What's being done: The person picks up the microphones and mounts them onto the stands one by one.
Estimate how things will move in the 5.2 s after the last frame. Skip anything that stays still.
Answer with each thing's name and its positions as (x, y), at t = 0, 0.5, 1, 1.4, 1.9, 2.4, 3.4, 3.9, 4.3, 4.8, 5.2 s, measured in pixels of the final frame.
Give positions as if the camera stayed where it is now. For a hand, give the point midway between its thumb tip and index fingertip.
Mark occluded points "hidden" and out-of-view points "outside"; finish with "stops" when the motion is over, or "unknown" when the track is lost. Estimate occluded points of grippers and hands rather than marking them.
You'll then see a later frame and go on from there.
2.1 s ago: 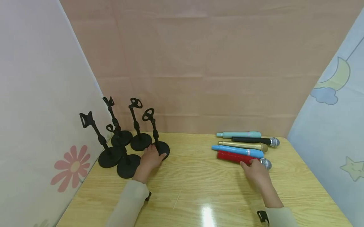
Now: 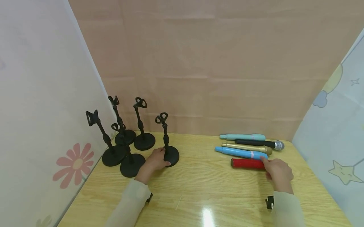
red microphone with silver head: (259, 165) (273, 174) (286, 159) (284, 148) (269, 138) (262, 134) (251, 129) (240, 127) (232, 128) (222, 128) (214, 128)
black microphone stand with round base: (166, 139) (169, 142) (172, 145) (176, 148) (181, 150) (183, 153) (194, 164) (199, 168) (201, 171) stops
left hand: (170, 158) (173, 161) (176, 161) (181, 162) (184, 166) (187, 170) (195, 181) (200, 185) (203, 189) stops
right hand: (270, 167) (282, 169) (296, 148) (288, 136) (269, 129) (261, 127) (246, 125) (235, 124) (226, 127) (214, 128) (207, 130)

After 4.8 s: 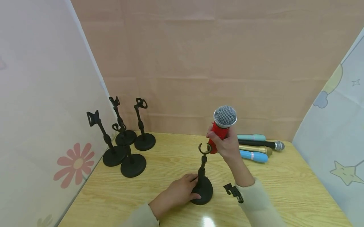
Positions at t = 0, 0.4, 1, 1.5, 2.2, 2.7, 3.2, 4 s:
red microphone with silver head: (221, 128) (213, 128) (209, 137) (210, 143) (208, 145) (209, 150) (208, 148) (208, 151)
right hand: (213, 128) (206, 130) (200, 133) (202, 139) (206, 141) (206, 146) (203, 143) (198, 143)

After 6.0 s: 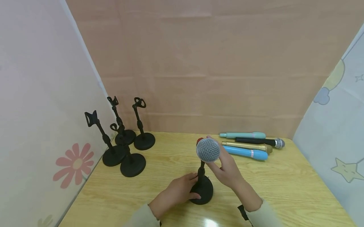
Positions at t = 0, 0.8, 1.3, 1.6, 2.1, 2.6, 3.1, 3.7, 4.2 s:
left hand: (202, 191) (203, 190) (201, 191) (199, 189) (199, 184) (203, 178) (207, 176) stops
right hand: (209, 151) (208, 172) (207, 179) (207, 183) (204, 185) (204, 187) (203, 188) stops

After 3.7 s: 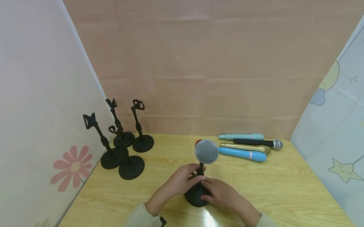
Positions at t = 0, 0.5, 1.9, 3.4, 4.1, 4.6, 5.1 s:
left hand: (208, 176) (208, 176) (207, 175) (207, 177) (206, 175) (205, 174) (200, 164)

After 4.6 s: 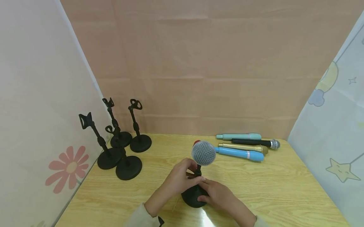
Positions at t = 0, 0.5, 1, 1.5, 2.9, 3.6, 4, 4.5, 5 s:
red microphone with silver head: (202, 151) (202, 154) (200, 158) stops
left hand: (203, 175) (198, 165) (201, 174) (203, 174) (205, 174) (205, 176) (198, 185) (195, 192) (195, 192)

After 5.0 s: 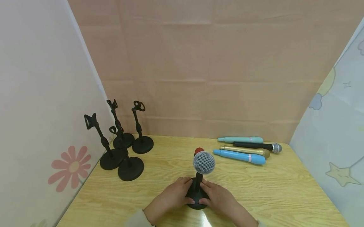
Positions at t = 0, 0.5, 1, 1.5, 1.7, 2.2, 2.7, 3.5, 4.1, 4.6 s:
red microphone with silver head: (202, 160) (199, 155) (195, 151) (192, 147) (190, 144) (186, 140) (181, 135) (175, 127) (170, 121) (167, 117)
black microphone stand with round base: (199, 178) (195, 173) (192, 169) (190, 165) (188, 163) (185, 159) (182, 154) (177, 146) (173, 141) (170, 137)
left hand: (196, 194) (194, 190) (191, 186) (189, 182) (187, 180) (185, 176) (181, 171) (177, 164) (173, 158) (171, 154)
right hand: (202, 195) (199, 191) (195, 186) (193, 182) (192, 180) (189, 176) (186, 171) (180, 163) (176, 157) (174, 153)

